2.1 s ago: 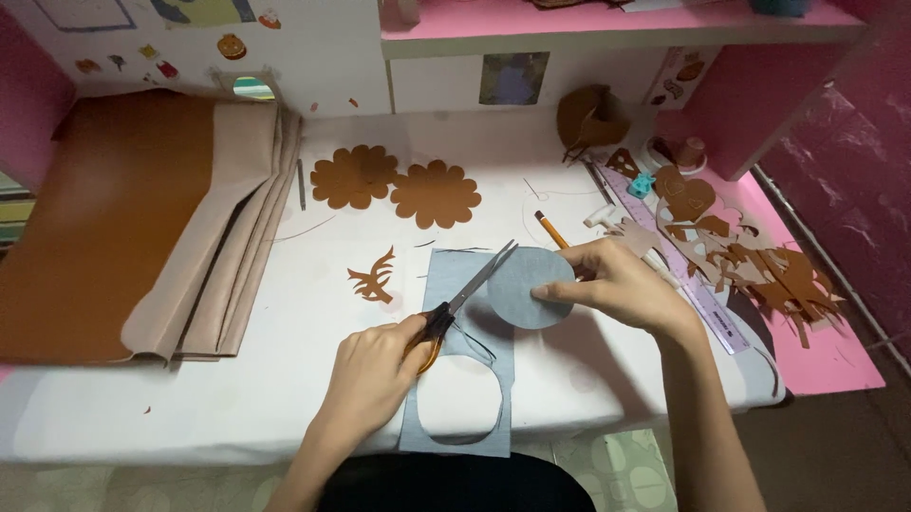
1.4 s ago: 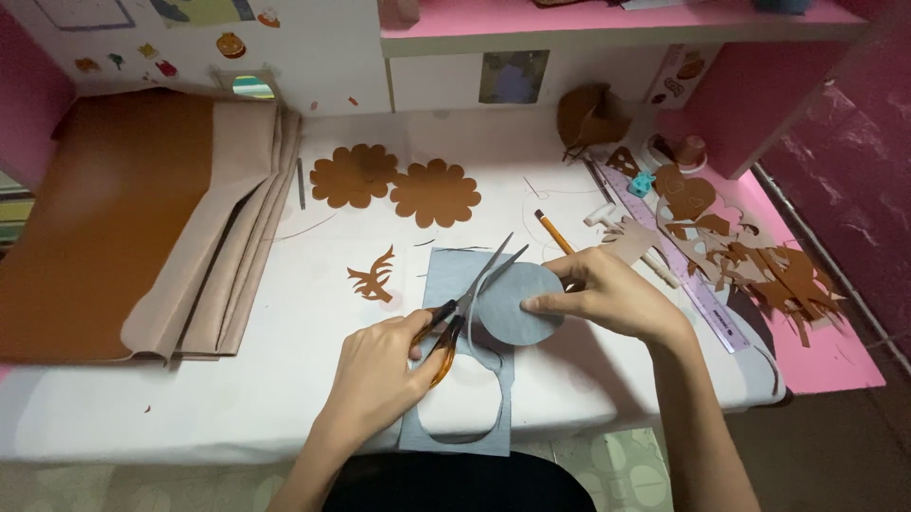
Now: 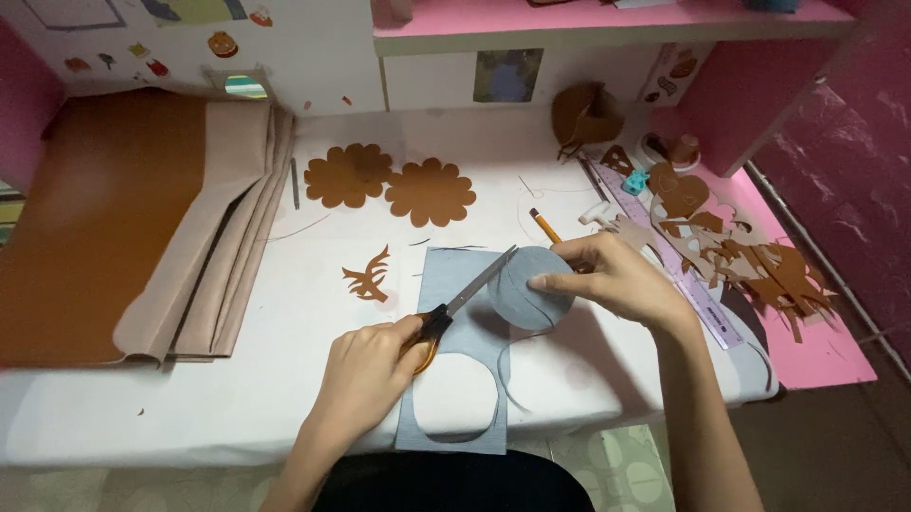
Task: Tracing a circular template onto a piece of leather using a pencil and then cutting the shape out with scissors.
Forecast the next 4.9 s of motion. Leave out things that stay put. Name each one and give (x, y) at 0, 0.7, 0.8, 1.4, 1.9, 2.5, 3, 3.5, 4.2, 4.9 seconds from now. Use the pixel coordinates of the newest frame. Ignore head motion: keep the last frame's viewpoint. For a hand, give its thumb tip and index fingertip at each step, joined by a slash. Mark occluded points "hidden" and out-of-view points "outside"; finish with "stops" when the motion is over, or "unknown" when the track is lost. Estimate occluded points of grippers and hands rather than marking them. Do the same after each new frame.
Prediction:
orange-handled scissors: (451, 307) (457, 307) (457, 307) (461, 308) (457, 309) (450, 287) (452, 287) (448, 290) (455, 287) (448, 282)
dark leather circle with gray back: (531, 287) (520, 302) (520, 301) (515, 311) (521, 310) (514, 262) (514, 276) (517, 277) (522, 234) (509, 243)
left hand: (421, 345)/(416, 342) (428, 345)/(423, 345) (428, 344)/(423, 345) (435, 352)/(438, 333) (424, 342)/(417, 344) (431, 336)/(426, 321) (428, 334)/(427, 318) (417, 332)/(418, 326) (456, 340)/(447, 336) (454, 329)/(447, 324)
right hand: (530, 285)/(524, 292) (518, 301)/(525, 310) (519, 299)/(529, 308) (513, 309)/(528, 321) (520, 306)/(550, 316) (522, 258)/(524, 266) (518, 270)/(579, 285) (521, 270)/(541, 289) (513, 250)/(525, 210) (497, 246)/(510, 240)

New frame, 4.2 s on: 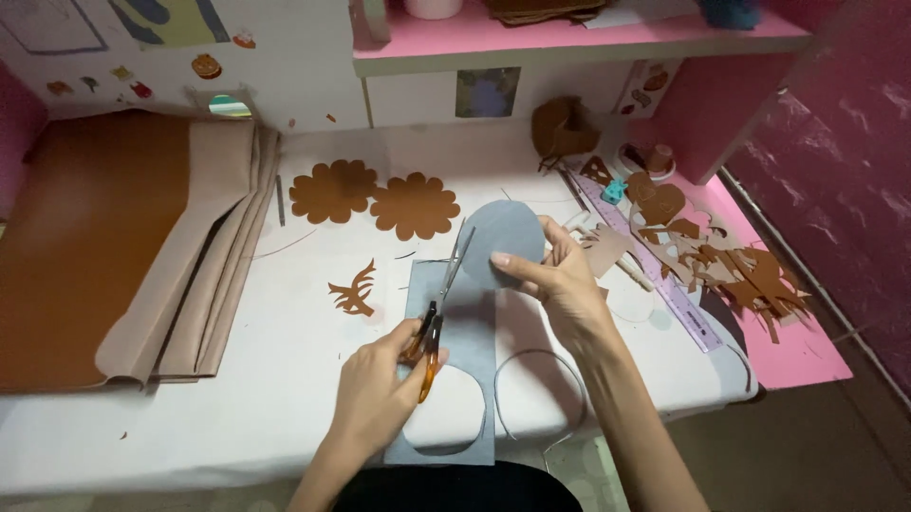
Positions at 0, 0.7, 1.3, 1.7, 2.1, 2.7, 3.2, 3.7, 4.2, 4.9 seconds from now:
dark leather circle with gray back: (503, 245) (491, 254) (492, 256) (499, 251) (507, 251) (499, 264) (514, 256) (506, 275) (507, 281) (517, 277)
left hand: (441, 352)/(433, 348) (439, 340)/(432, 336) (434, 337)/(428, 339) (422, 342)/(425, 340) (433, 349)/(427, 339) (433, 341)/(421, 343) (418, 346)/(418, 352) (432, 352)/(426, 345) (425, 353)/(422, 352) (415, 348)/(418, 352)
right hand: (494, 261)/(506, 221) (479, 257)/(492, 251) (479, 260)/(489, 254) (487, 254)/(492, 243) (497, 255)/(498, 242) (489, 268)/(495, 257) (503, 262)/(507, 252) (493, 281)/(492, 270) (492, 288)/(501, 285) (503, 286)/(513, 282)

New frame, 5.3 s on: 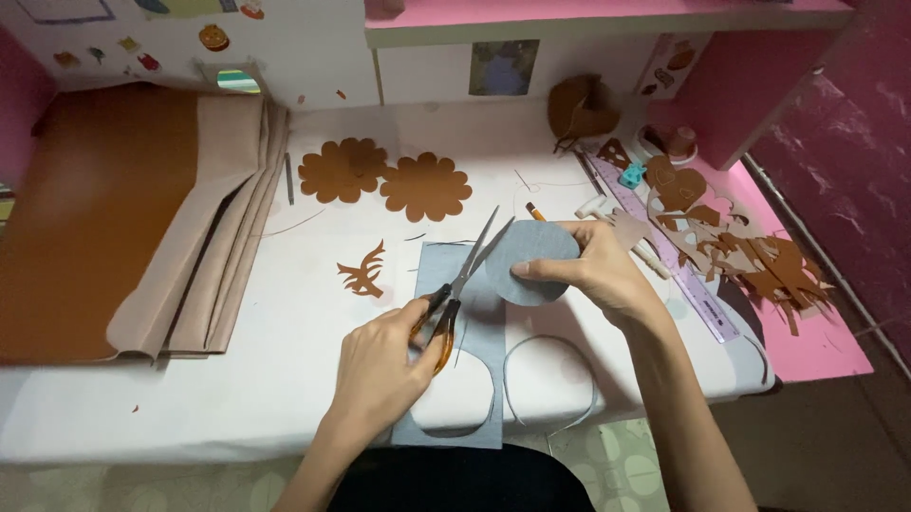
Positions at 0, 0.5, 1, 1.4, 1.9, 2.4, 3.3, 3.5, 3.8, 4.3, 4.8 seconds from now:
orange-handled scissors: (457, 286) (459, 286) (400, 263) (359, 244) (369, 251) (364, 254) (365, 260) (369, 264) (367, 256) (350, 255) (254, 275)
dark leather circle with gray back: (532, 262) (523, 270) (502, 235) (438, 164) (418, 178) (419, 179) (418, 178) (420, 179) (428, 165) (444, 189) (450, 285)
left hand: (438, 334)/(437, 321) (436, 332)/(435, 332) (421, 300)/(430, 292) (378, 285)/(387, 277) (381, 287)/(388, 277) (376, 290)/(385, 282) (367, 299)/(387, 281) (368, 297)/(387, 283) (375, 293)/(387, 278) (363, 293)/(376, 275) (247, 313)/(251, 329)
right hand: (516, 271)/(526, 267) (508, 279)/(518, 275) (513, 233)/(501, 237) (456, 177)/(447, 162) (412, 207)/(420, 183) (490, 141)/(467, 140) (416, 195)/(415, 153) (420, 196)/(417, 152) (428, 171)/(433, 173) (453, 184)/(441, 186) (442, 255)/(442, 237)

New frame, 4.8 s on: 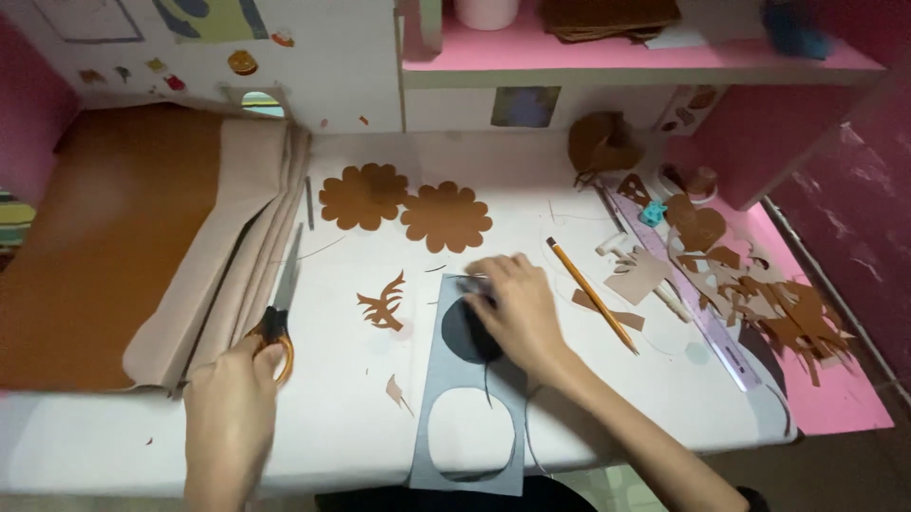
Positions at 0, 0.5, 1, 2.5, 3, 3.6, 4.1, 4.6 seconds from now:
brown leather antler cutout: (376, 310) (379, 312) (454, 327) (472, 337) stops
brown leather antler cutout: (391, 294) (390, 297) (389, 299) (426, 269) (497, 314) (490, 316) stops
left hand: (269, 350)/(271, 365) (265, 333)/(262, 337) (366, 331)/(368, 331) (487, 387)/(478, 345) (497, 389)/(487, 345) stops
right hand: (467, 295)/(468, 276) (367, 316)/(378, 310) (437, 314)/(445, 310) (434, 267)/(449, 266) (488, 300)/(495, 308) (504, 291)/(496, 281) (499, 334)/(486, 321) (492, 339)/(485, 321)

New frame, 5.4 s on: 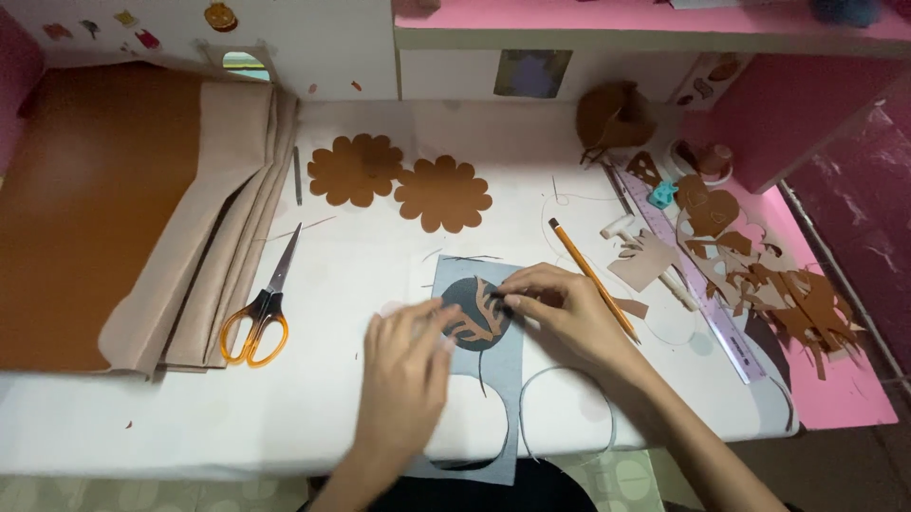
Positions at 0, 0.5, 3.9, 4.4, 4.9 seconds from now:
brown leather antler cutout: (468, 327) (472, 334) (439, 293) (326, 258) (321, 264)
brown leather antler cutout: (487, 306) (482, 306) (430, 268) (328, 233) (326, 242)
left hand: (448, 342)/(456, 310) (463, 326)/(448, 276) (443, 272)/(440, 288) (350, 251)/(326, 223) (347, 261)/(340, 240)
right hand: (505, 304)/(493, 291) (494, 338)/(495, 277) unknown

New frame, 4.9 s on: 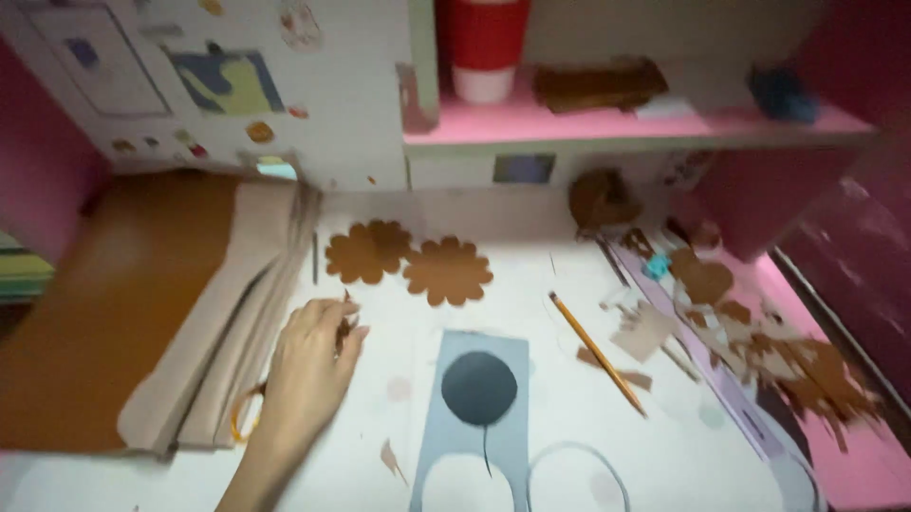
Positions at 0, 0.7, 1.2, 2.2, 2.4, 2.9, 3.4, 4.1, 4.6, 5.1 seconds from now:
dark leather circle with gray back: (478, 388) (478, 392) (442, 355) (461, 400) (484, 398) stops
orange pencil: (596, 353) (596, 353) (596, 353) (596, 353) (596, 353) (592, 314) (584, 383) (583, 402) stops
long curled leather trimming: (575, 444) (575, 444) (610, 463) (612, 429) stops
short dark leather trimming: (485, 445) (496, 457) (519, 465) (566, 483) (566, 483) (566, 483) (566, 483) hidden hidden hidden
left hand: (366, 334)/(360, 314) (472, 393)/(449, 402) (431, 360)/(431, 357) (445, 385)/(444, 394) (471, 384)/(461, 386) (501, 416)/(508, 391) (488, 412)/(512, 395) (494, 422)/(515, 400) stops

